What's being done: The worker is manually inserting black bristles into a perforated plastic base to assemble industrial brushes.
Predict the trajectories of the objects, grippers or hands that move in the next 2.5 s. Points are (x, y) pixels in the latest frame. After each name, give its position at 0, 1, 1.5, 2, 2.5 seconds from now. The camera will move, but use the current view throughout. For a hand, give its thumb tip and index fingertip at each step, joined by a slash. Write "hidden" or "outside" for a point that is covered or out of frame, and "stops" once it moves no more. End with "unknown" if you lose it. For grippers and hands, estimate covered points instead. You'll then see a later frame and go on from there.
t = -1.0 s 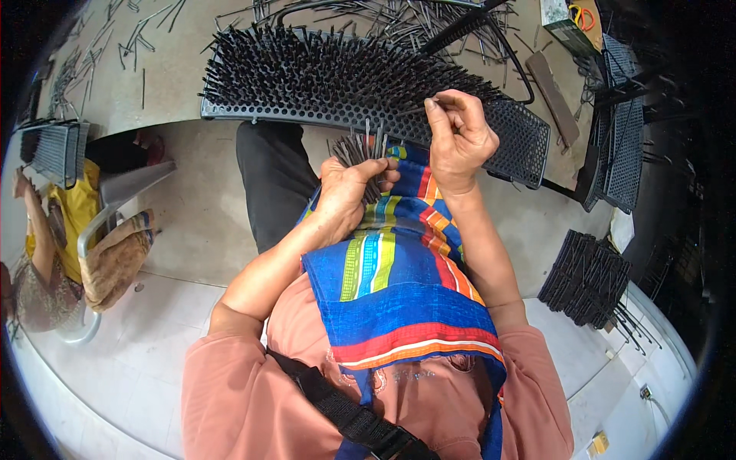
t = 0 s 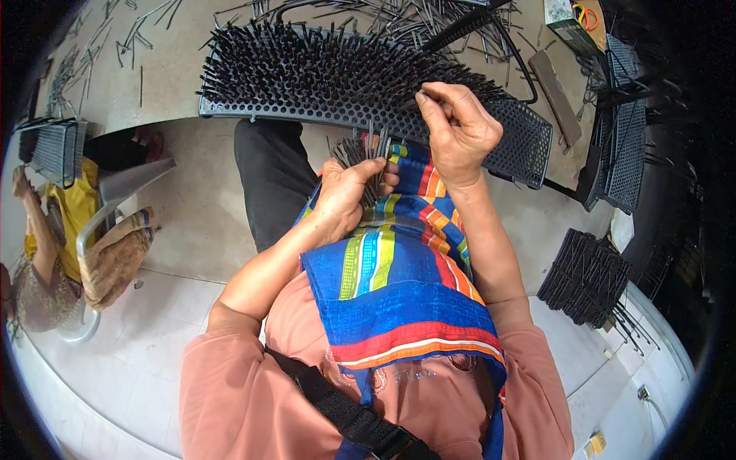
small pinch of black bristles: hidden hidden (397, 151) (433, 119) (437, 116)
left hand: (382, 159)/(386, 156) (386, 160)/(389, 156) (395, 171)/(399, 165) (383, 167)/(389, 167) (389, 167)/(391, 166)
right hand: (425, 94)/(430, 87) (411, 131)/(412, 116) (404, 140)/(406, 139) (441, 114)/(446, 109) (434, 113)/(438, 108)

